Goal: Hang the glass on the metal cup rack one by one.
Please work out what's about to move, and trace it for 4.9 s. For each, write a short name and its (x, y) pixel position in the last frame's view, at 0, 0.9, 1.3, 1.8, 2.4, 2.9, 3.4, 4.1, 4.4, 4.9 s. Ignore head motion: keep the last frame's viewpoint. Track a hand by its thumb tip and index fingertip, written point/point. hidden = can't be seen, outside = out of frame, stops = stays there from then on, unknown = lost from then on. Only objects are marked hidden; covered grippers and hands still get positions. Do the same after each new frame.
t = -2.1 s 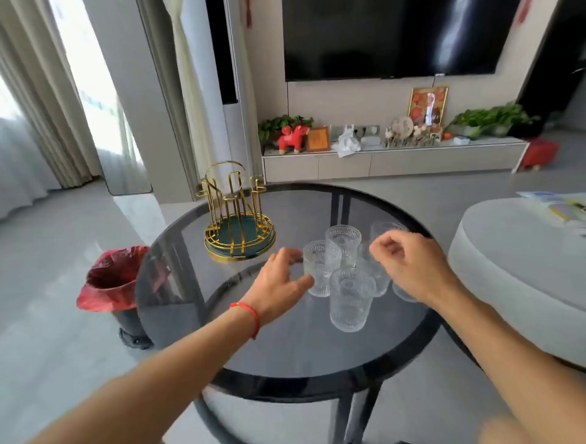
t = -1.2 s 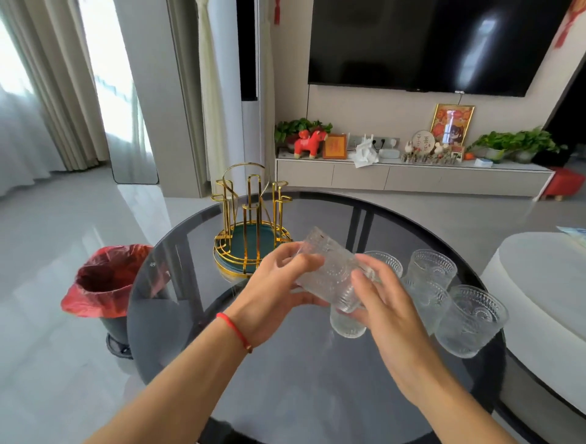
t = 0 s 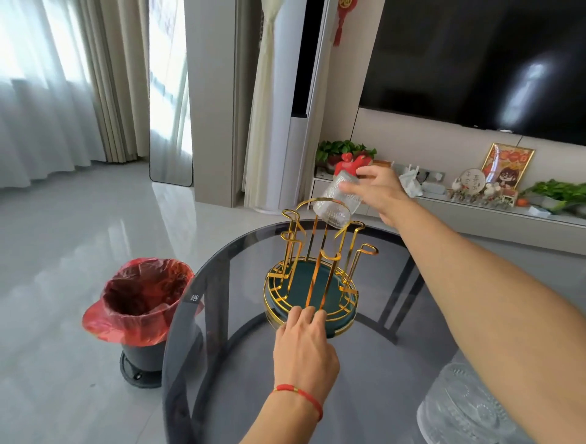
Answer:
clear embossed glass: (338, 199) (322, 230) stops
clear embossed glass: (462, 412) (462, 412) (462, 412) (441, 395) (413, 348) (414, 253) (311, 171) (287, 228) stops
left hand: (322, 333)/(325, 308) (332, 334)/(322, 315) (457, 437)/(438, 353) (488, 415)/(431, 352) (403, 316)/(396, 325) (327, 335)/(326, 314) (327, 338)/(323, 320) (326, 334)/(319, 323) (325, 335)/(320, 325) (376, 362)/(375, 327)
right hand: (337, 188)/(355, 174) (367, 217)/(360, 204) (489, 317)/(472, 303) (496, 375)/(481, 353) (450, 354)/(430, 342) (447, 246)/(448, 235) (312, 146)/(329, 137) (278, 215)/(286, 196) (280, 203)/(290, 193) (533, 361)/(515, 347)

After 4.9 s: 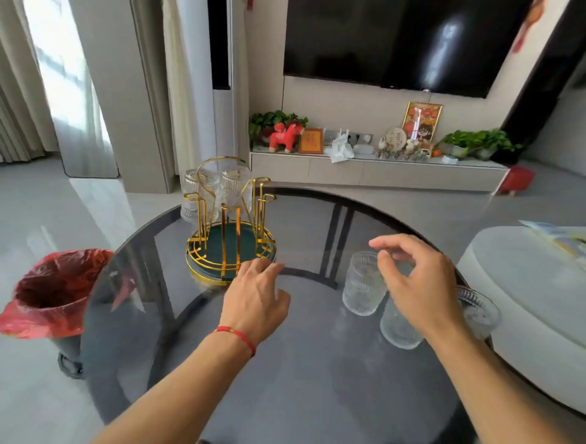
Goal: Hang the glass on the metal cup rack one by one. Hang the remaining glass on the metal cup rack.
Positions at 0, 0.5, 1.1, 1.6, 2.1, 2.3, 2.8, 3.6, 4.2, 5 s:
clear embossed glass: (366, 284) (369, 283) (328, 282) (309, 271) (305, 177) (287, 167) (267, 185) (256, 197) (261, 199) (261, 199)
clear embossed glass: (402, 322) (402, 322) (402, 322) (402, 322) (402, 322) (402, 322) (402, 322) hidden hidden (319, 288)
left hand: (283, 288)/(282, 263) (377, 305)/(354, 247) (336, 273)/(306, 256) (272, 251)/(271, 273) (261, 289)/(250, 257) (258, 288)/(249, 256) (258, 291)/(248, 255) (260, 294)/(247, 255) (386, 348)/(380, 292) (327, 283)/(297, 264)
right hand: (382, 255)/(369, 248) (448, 284)/(438, 278) (382, 286)/(371, 275) (329, 258)/(326, 252) (316, 160)/(331, 147) (296, 148)/(307, 131) (261, 174)/(269, 158) (261, 188)/(256, 176) (373, 290)/(354, 278) (361, 273)/(348, 276)

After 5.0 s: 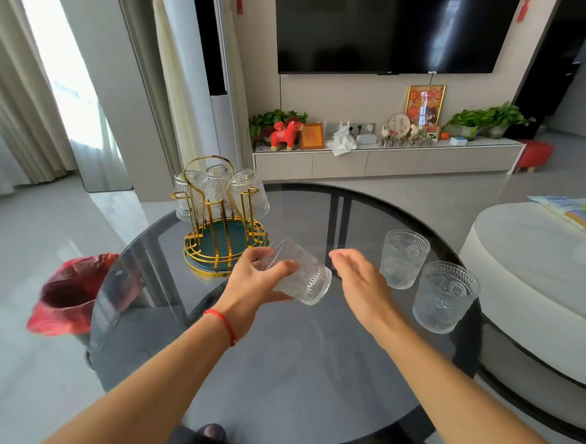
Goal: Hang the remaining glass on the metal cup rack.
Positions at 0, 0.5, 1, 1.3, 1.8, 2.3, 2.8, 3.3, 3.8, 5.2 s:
clear embossed glass: (299, 272) (297, 262) (197, 164) (180, 184) (185, 213) stops
clear embossed glass: (444, 297) (444, 297) (444, 297) (444, 297) (444, 297) (444, 297) (444, 297) (442, 299) (336, 311) (239, 199)
left hand: (298, 265)/(277, 251) (237, 257)/(234, 254) (237, 281)/(228, 264) (236, 277)/(226, 260) (234, 278)/(227, 268) (237, 280)/(229, 267) (294, 294)/(296, 265) (329, 302)/(333, 279) (354, 325)/(333, 279) (249, 281)/(231, 256)
right hand: (335, 255)/(325, 259) (305, 248)/(302, 251) (189, 154)/(205, 121) (159, 173)/(183, 139) (166, 203)/(188, 187) (205, 201)/(205, 188) (400, 253)/(401, 234) (421, 309)/(445, 276) (340, 304)/(340, 264) (223, 193)/(239, 162)

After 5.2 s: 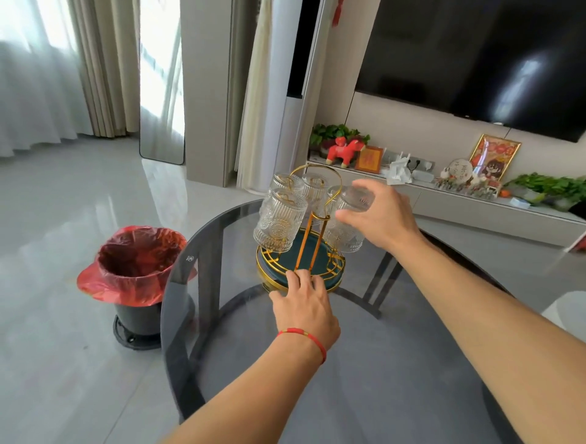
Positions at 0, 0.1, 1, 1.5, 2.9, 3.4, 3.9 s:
clear embossed glass: (348, 220) (345, 222) (351, 240) stops
clear embossed glass: (512, 334) (512, 334) (512, 334) (513, 334) (409, 285) (338, 211) (318, 228)
left hand: (330, 310)/(312, 275) (329, 310)/(312, 275) (385, 347)/(385, 308) (546, 364)/(504, 299) (319, 307)/(310, 286) (322, 323)/(311, 283) (317, 324)/(312, 274)
right hand: (334, 209)/(353, 180) (330, 215)/(346, 186) (451, 306)/(458, 274) outside (431, 276)/(422, 264) (328, 198)/(353, 169) (304, 210)/(316, 188)

